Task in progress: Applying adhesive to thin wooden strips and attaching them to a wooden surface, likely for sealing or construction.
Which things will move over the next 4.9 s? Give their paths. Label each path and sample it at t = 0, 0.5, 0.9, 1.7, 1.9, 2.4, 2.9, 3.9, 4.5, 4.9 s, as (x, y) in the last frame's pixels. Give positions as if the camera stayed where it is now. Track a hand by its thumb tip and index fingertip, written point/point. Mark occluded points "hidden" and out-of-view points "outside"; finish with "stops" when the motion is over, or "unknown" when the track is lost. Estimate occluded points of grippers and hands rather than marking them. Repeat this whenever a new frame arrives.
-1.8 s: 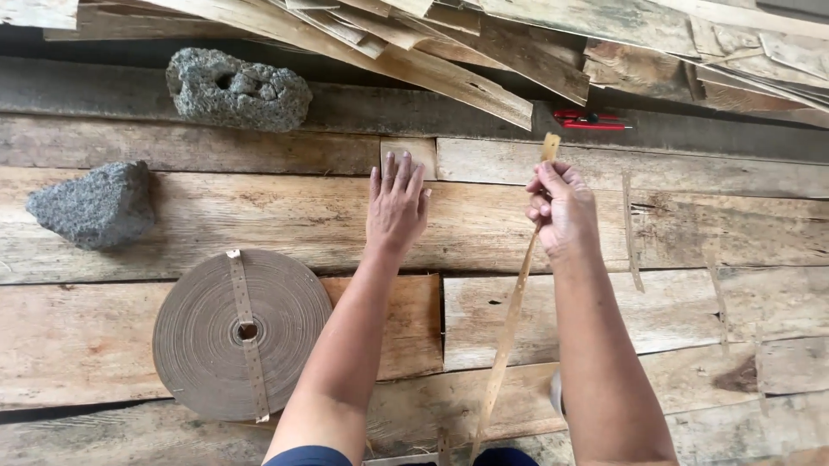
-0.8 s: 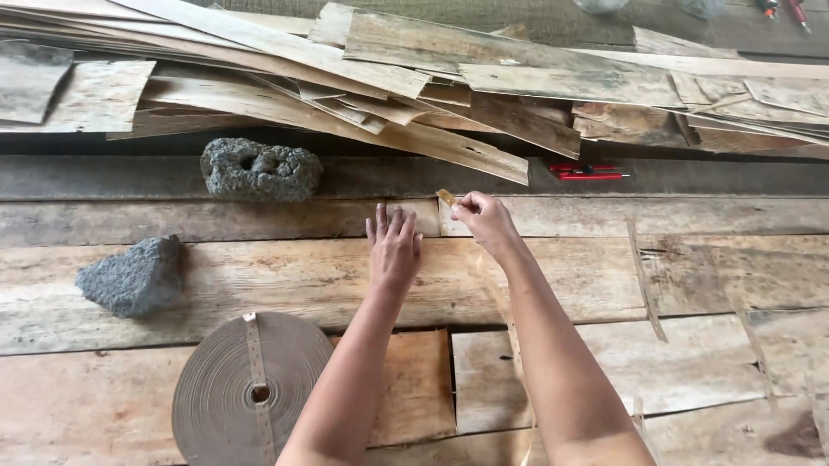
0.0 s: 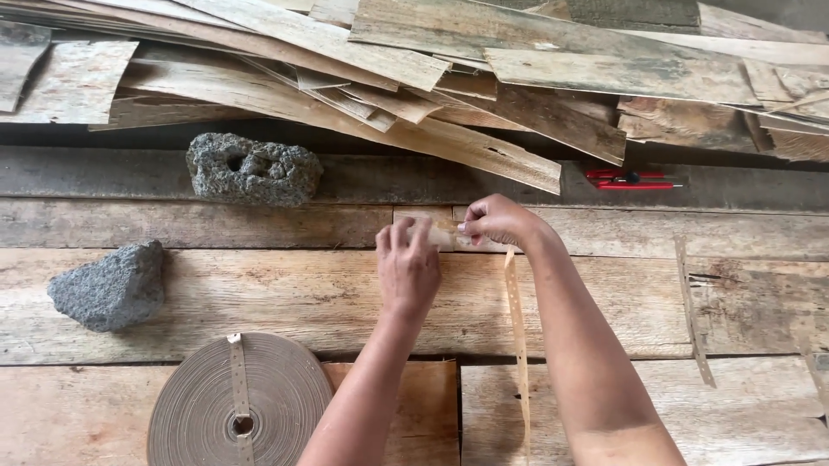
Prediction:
long perforated brown paper tape strip: (517, 317) (522, 327) (521, 320) (509, 319) (508, 319) (505, 319) (502, 324) (492, 333) (482, 327) (481, 338)
left hand: (432, 243)/(430, 219) (396, 241)/(401, 212) (419, 243)/(415, 221) (441, 263)/(451, 237) (451, 258)/(457, 228) (466, 251)/(456, 224) (467, 250)/(455, 222) (468, 227)/(466, 205) (479, 206)/(456, 175) (443, 237)/(436, 194)
right hand: (463, 233)/(466, 235) (457, 244)/(455, 220) (455, 243)/(449, 214) (466, 224)/(463, 219) (472, 222)/(468, 215) (467, 221)/(473, 216) (480, 222)/(482, 229) (498, 203)/(502, 198) (487, 208)/(484, 214) (458, 228)/(459, 234)

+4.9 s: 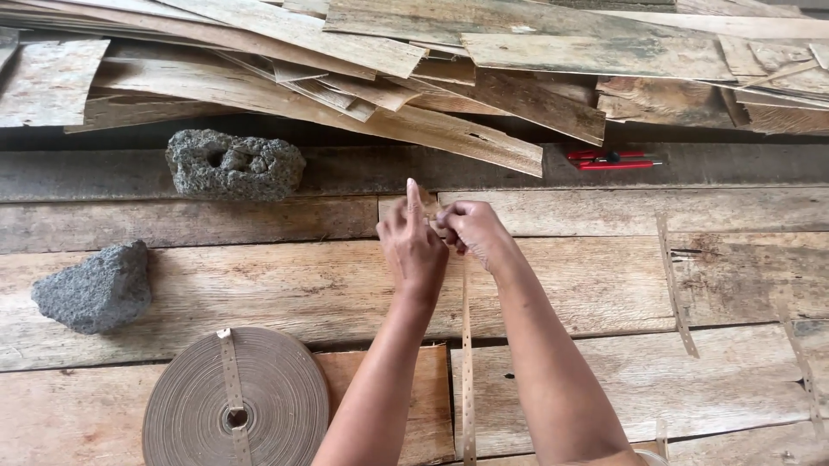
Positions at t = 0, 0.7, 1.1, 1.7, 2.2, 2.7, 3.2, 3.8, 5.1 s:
long perforated brown paper tape strip: (466, 324) (502, 280) (507, 330) (509, 338) (494, 378) (506, 311) (522, 304) (511, 300) (446, 268)
left hand: (424, 225)/(414, 182) (412, 232)/(420, 192) (420, 237)/(428, 194) (442, 244)/(445, 210) (442, 243)/(448, 213) (436, 215)/(435, 207) (489, 175)/(499, 140) (490, 193)/(508, 164) (437, 302)/(442, 273)
right hand: (439, 215)/(440, 222) (499, 115)/(494, 127) (452, 229)/(453, 233) (458, 230)/(460, 234) (457, 212)/(457, 214) (495, 199)/(489, 207) (520, 200)/(512, 208) (541, 187)/(532, 193) (471, 125)/(458, 125)

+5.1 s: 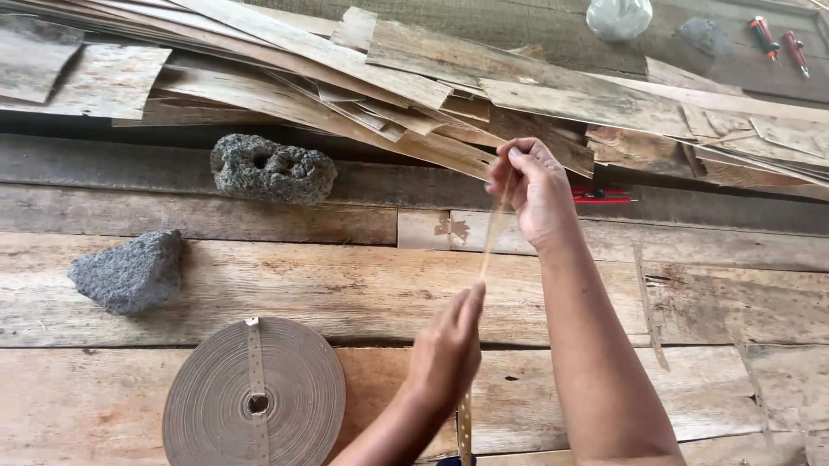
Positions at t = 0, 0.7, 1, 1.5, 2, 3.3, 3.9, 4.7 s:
long perforated brown paper tape strip: (483, 274) (473, 299) (457, 298) (464, 319) (464, 319) (446, 333) (364, 298) (372, 331)
left hand: (471, 306)/(478, 279) (471, 185)/(429, 145) (440, 187)/(403, 156) (364, 220)/(327, 176) (417, 249)/(407, 222) (441, 259)/(447, 250) (391, 210)/(393, 221) (379, 244)/(356, 210)
right hand: (517, 150)/(507, 149) (470, 149)/(460, 143) (463, 177)/(450, 184) (422, 227)/(423, 235) (420, 231)/(422, 243) (439, 211)/(439, 205) (429, 157)/(433, 149) (422, 219)/(434, 215)

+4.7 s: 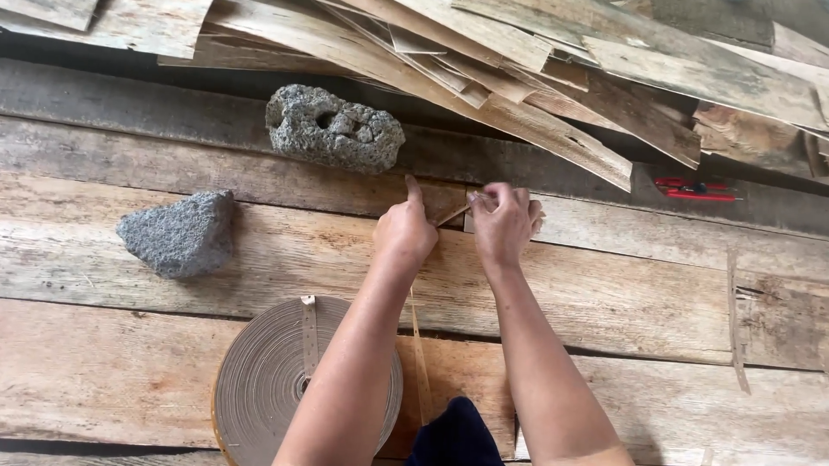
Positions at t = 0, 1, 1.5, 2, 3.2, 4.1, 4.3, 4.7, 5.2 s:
long perforated brown paper tape strip: (414, 311) (413, 334) (423, 382) hidden (681, 454) outside outside outside outside
left hand: (433, 222)/(409, 182) (424, 226)/(401, 168) (464, 239)/(457, 214) (464, 242)/(466, 207) (668, 456)/(647, 358) outside outside outside outside
right hand: (473, 198)/(487, 195) (426, 144)/(437, 119) (465, 134)/(455, 118) (485, 147)/(475, 139) (697, 446)/(696, 435) (782, 403)/(782, 389) outside/(809, 443) outside/(644, 457) outside/(652, 455)

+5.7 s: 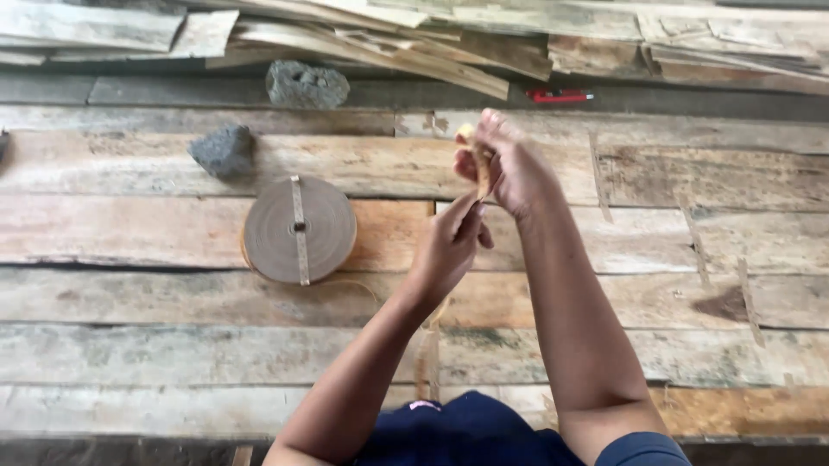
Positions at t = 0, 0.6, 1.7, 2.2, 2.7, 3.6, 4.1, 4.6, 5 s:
long perforated brown paper tape strip: (477, 207) (435, 212) (435, 194) (433, 194) (425, 193) (433, 187) (436, 190) (432, 213) (410, 200)
left hand: (480, 212)/(491, 197) (412, 168)/(413, 155) (409, 121)/(418, 95) (404, 125)/(429, 109) (412, 129)/(432, 115) (431, 129)/(434, 116) (430, 141)/(432, 114) stops
right hand: (484, 118)/(480, 113) (426, 115)/(429, 115) (425, 120)/(424, 129) (426, 125)/(425, 134) (425, 130)/(423, 144) (424, 141)/(420, 153) (426, 143)/(423, 153) (424, 145)/(426, 157) (390, 140)/(396, 148)

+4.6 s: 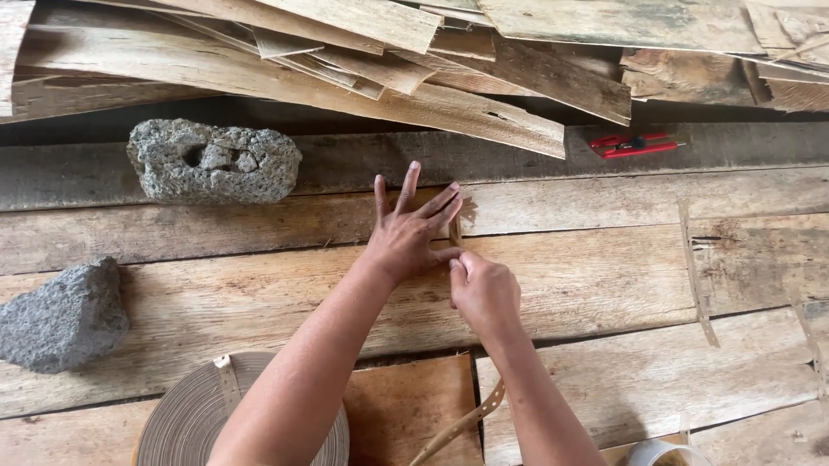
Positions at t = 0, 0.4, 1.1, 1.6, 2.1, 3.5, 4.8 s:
long perforated brown paper tape strip: (490, 401) (462, 408) (454, 332) (451, 339) (446, 343) (507, 429) outside
left hand: (461, 256)/(457, 200) (456, 255)/(456, 198) (460, 260)/(447, 178) (468, 273)/(454, 184) (454, 229)/(456, 196) (487, 262)/(496, 249) outside
right hand: (454, 264)/(455, 280) (403, 278)/(413, 285) (464, 198)/(500, 186) (469, 240)/(492, 200) (462, 238)/(491, 206) (514, 325)/(512, 323) outside

